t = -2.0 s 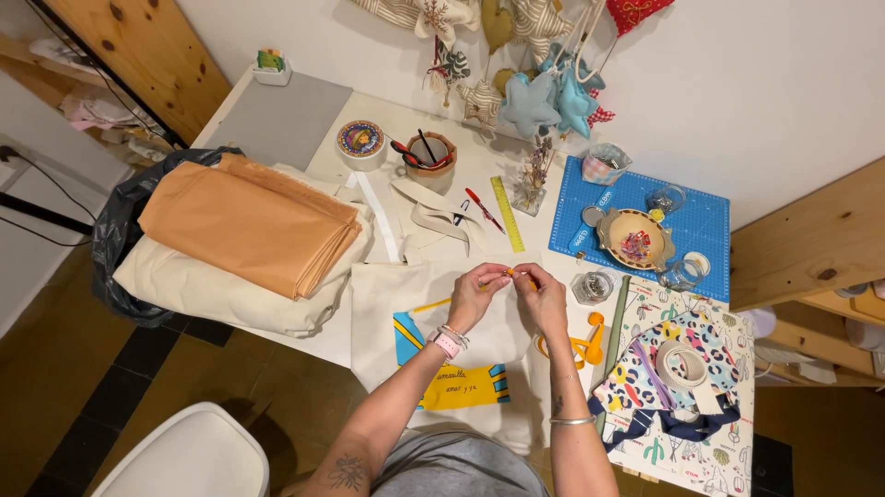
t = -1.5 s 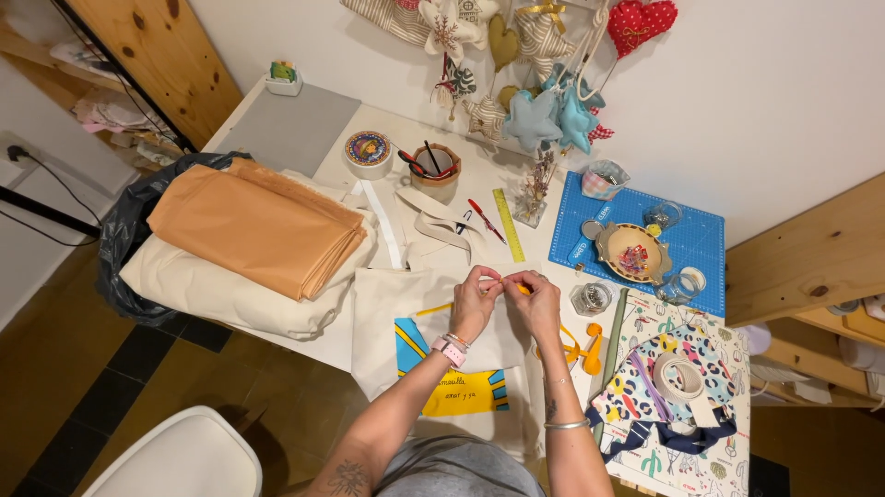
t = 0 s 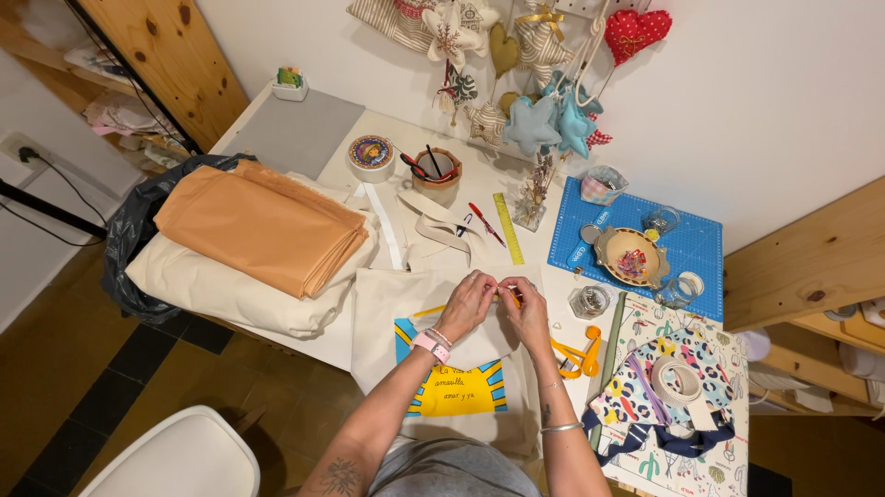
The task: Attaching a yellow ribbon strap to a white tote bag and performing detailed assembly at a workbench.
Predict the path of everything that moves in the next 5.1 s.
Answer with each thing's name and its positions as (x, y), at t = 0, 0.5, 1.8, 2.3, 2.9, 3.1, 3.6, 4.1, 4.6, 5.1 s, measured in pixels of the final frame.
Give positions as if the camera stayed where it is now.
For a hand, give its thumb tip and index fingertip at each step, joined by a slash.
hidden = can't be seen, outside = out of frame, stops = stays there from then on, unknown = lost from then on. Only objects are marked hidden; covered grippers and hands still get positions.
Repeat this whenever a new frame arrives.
yellow ribbon: (564, 349) (554, 330) (487, 286) (480, 276) (480, 272) (482, 269) (493, 253) (517, 269) (517, 273) (531, 280)
small white fabric pouch: (477, 340) (478, 337) (475, 338) (471, 335) (470, 329) (468, 326) (478, 326) (479, 336) (460, 311) (436, 335)
left hand: (495, 289)/(495, 287) (488, 288)/(486, 286) (488, 278)/(487, 279) (482, 268)/(490, 261) (459, 251)/(463, 242) (463, 228)/(451, 224) (494, 259)/(508, 247) (507, 277)/(514, 287) (496, 271)/(495, 286) (481, 296)/(490, 308)
right hand: (501, 290)/(501, 286) (494, 292)/(500, 286) (489, 293)/(490, 284) (493, 290)/(491, 290) (493, 285)/(496, 285) (491, 281)/(495, 280) (498, 278)/(494, 279) (516, 265)/(524, 270) (531, 282)/(542, 292) (582, 274)/(586, 289)

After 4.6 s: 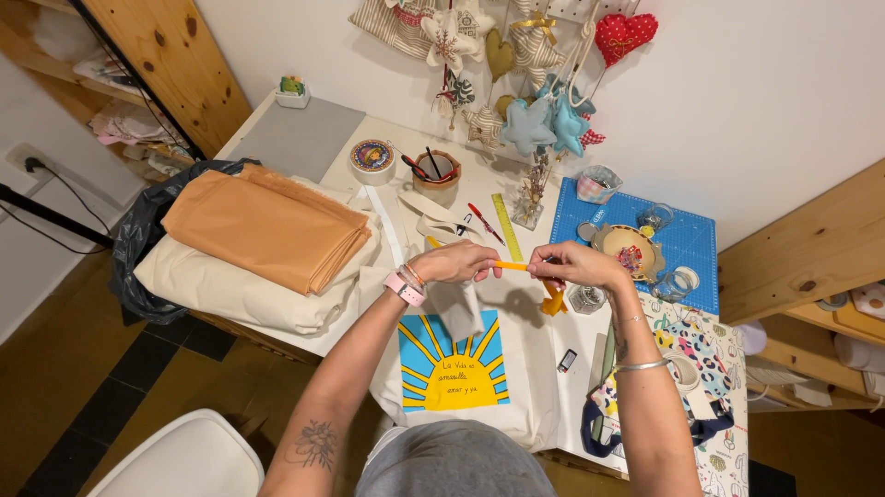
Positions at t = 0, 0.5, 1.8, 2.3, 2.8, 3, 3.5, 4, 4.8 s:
yellow ribbon: (514, 265) (528, 271) (440, 257) (446, 255) (473, 238) (481, 241) (492, 244) (501, 248) (488, 262)
small white fabric pouch: (459, 304) (436, 328) (457, 345) stops
left hand: (493, 264)/(493, 279) (479, 289)/(488, 301) (435, 268)/(429, 275) (446, 241)/(431, 229) (476, 235)/(475, 238) (484, 249)/(482, 259) (491, 245)/(494, 249) (482, 241)/(489, 244) (488, 255)/(489, 257)
right hand: (528, 272)/(538, 282) (577, 264)/(581, 278) (449, 234)/(448, 234) (456, 236)/(455, 235) (480, 233)/(483, 231) (491, 245)/(493, 241) (493, 241)/(499, 237) (492, 246)/(494, 241) (492, 250)/(492, 256)

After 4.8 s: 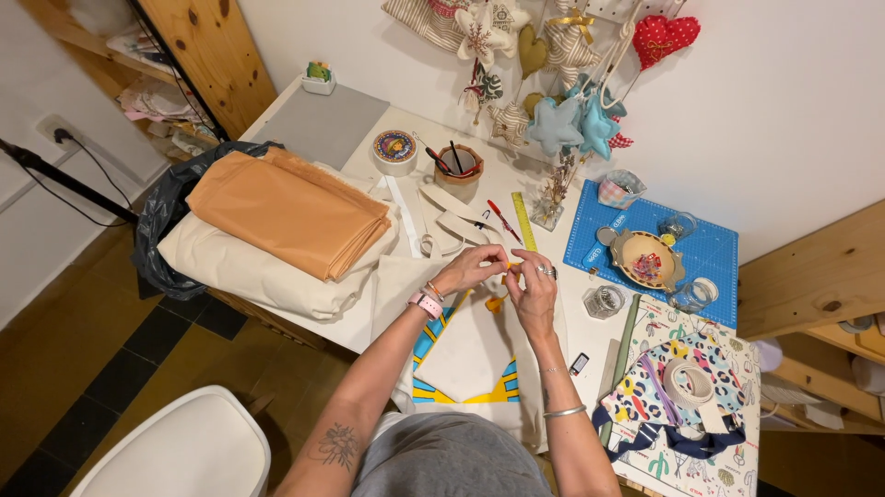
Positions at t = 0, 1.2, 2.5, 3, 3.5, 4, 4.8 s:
yellow ribbon: (506, 276) (522, 278) (511, 259) (514, 263) (515, 269) (518, 265) (503, 285)
small white fabric pouch: (466, 352) (474, 350) (488, 342) (488, 338) (488, 337) (490, 333) (476, 337)
clear glass jar: (689, 297) (688, 293) (582, 262) (563, 250) stops
glass jar of metal pins: (604, 300) (604, 300) (604, 300) (604, 300) (586, 292) stops
left hand: (507, 269)/(508, 271) (509, 276)/(508, 272) (508, 272)/(498, 281) (502, 270)/(497, 284) (507, 277)/(506, 276) (500, 274)/(505, 270) (472, 276)/(487, 270)
right hand: (512, 265)/(512, 271) (647, 297)/(660, 282) (590, 272)/(579, 266) (569, 260)/(569, 239) (574, 300)/(589, 281) (538, 270)/(534, 240) (502, 292)/(499, 279)

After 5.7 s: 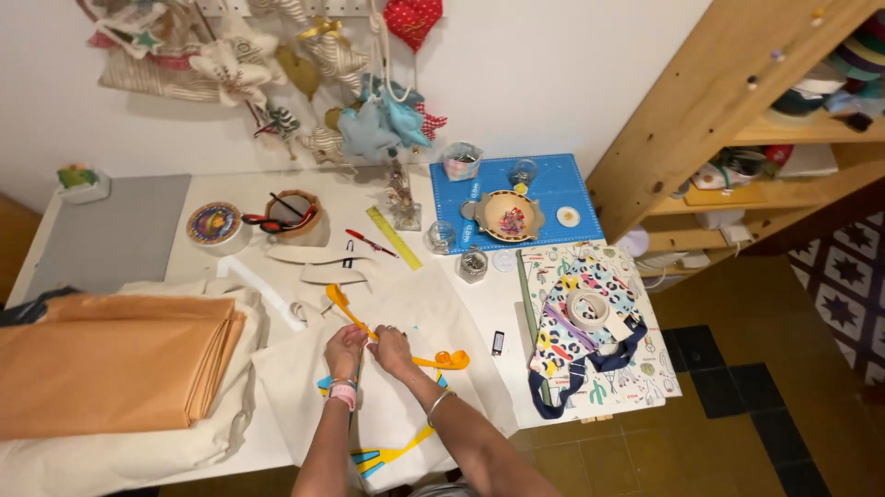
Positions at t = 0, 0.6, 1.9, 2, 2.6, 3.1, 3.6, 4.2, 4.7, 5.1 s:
yellow ribbon: (376, 337) (356, 324) (361, 315) (361, 315) (362, 319) (368, 321) (409, 295) (369, 310) (367, 331) (367, 331)
white tote bag with sun print: (387, 381) (387, 381) (387, 381) (387, 381) (387, 381) (387, 381) (387, 381) (399, 387) stops
left hand: (368, 325)/(363, 317) (359, 315)/(362, 316) (294, 274)/(295, 279) (284, 266)/(290, 278) (254, 275)/(256, 281) (348, 268)/(346, 267) (400, 283)/(403, 282) (329, 313)/(314, 300) (350, 291)/(347, 286) (336, 287)/(334, 285)
right hand: (368, 346)/(375, 335) (377, 334)/(369, 335) (400, 328)/(397, 332) (400, 328)/(397, 332) (440, 332)/(436, 335) (416, 319)/(411, 310) (407, 284)/(398, 281) (396, 298)/(382, 288) (350, 302)/(345, 307) (349, 300)/(344, 304)

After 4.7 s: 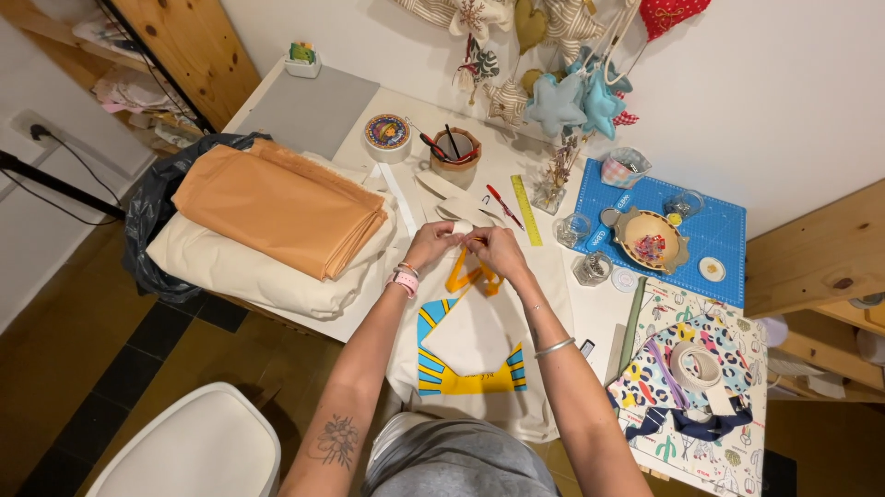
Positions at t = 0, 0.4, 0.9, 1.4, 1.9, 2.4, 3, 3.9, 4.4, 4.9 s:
left hand: (466, 238)/(464, 233) (460, 227)/(459, 225) (462, 225)/(461, 224) (464, 257)/(473, 230) (451, 250)/(465, 233) (464, 260)/(463, 239) (446, 224)/(448, 214) (473, 258)/(481, 255) (472, 259)/(482, 253) (473, 262)/(474, 254)
right hand: (470, 244)/(463, 247) (468, 243)/(461, 244) (464, 249)/(458, 250) (460, 249)/(456, 246) (467, 254)/(469, 243) (471, 253)/(460, 253) (478, 262)/(474, 263) (483, 263)/(479, 247) (483, 259)/(474, 244) (481, 258)/(477, 256)

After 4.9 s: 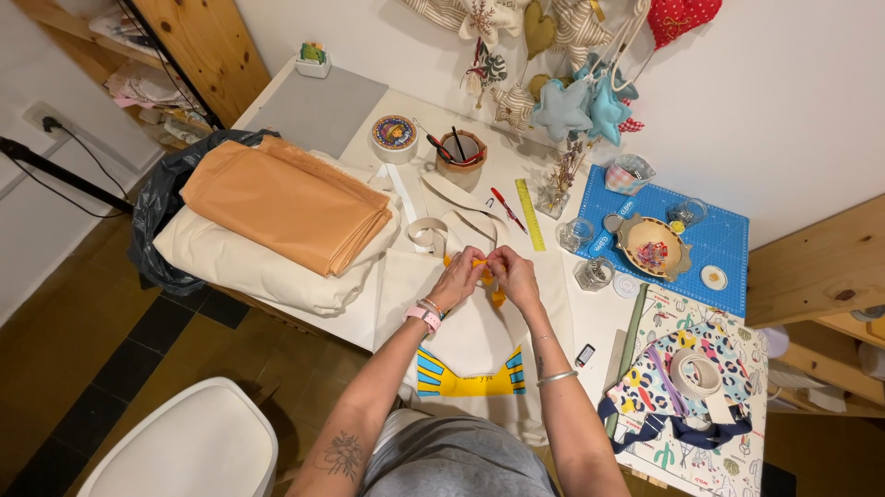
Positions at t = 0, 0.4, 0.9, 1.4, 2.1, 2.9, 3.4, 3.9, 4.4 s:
yellow ribbon: (487, 272) (486, 275) (488, 277) (477, 269) (481, 277) (478, 297) (477, 297) (489, 281) (493, 268)
small white fabric pouch: (470, 335) (470, 335) (470, 335) (483, 346) (480, 359) (464, 391) (464, 382) (464, 382) (469, 375)
white tote bag with sun print: (469, 347) (469, 347) (469, 347) (469, 347) (469, 347) (469, 347) (469, 347) (489, 354) (482, 350)
left hand: (483, 266)/(484, 258) (484, 266)/(483, 262) (483, 272)/(486, 258) (505, 290)/(489, 277) (486, 327)/(480, 315) (468, 384)/(448, 384) (444, 324)/(440, 317) (469, 276)/(446, 271) (469, 300)/(474, 303)
right hand: (491, 262)/(487, 260) (486, 265)/(484, 261) (489, 272)/(490, 264) (494, 257)/(495, 249) (505, 261)/(504, 255) (483, 273)/(488, 269) (484, 273)/(487, 270) (509, 250)/(510, 246) (520, 234)/(520, 231)

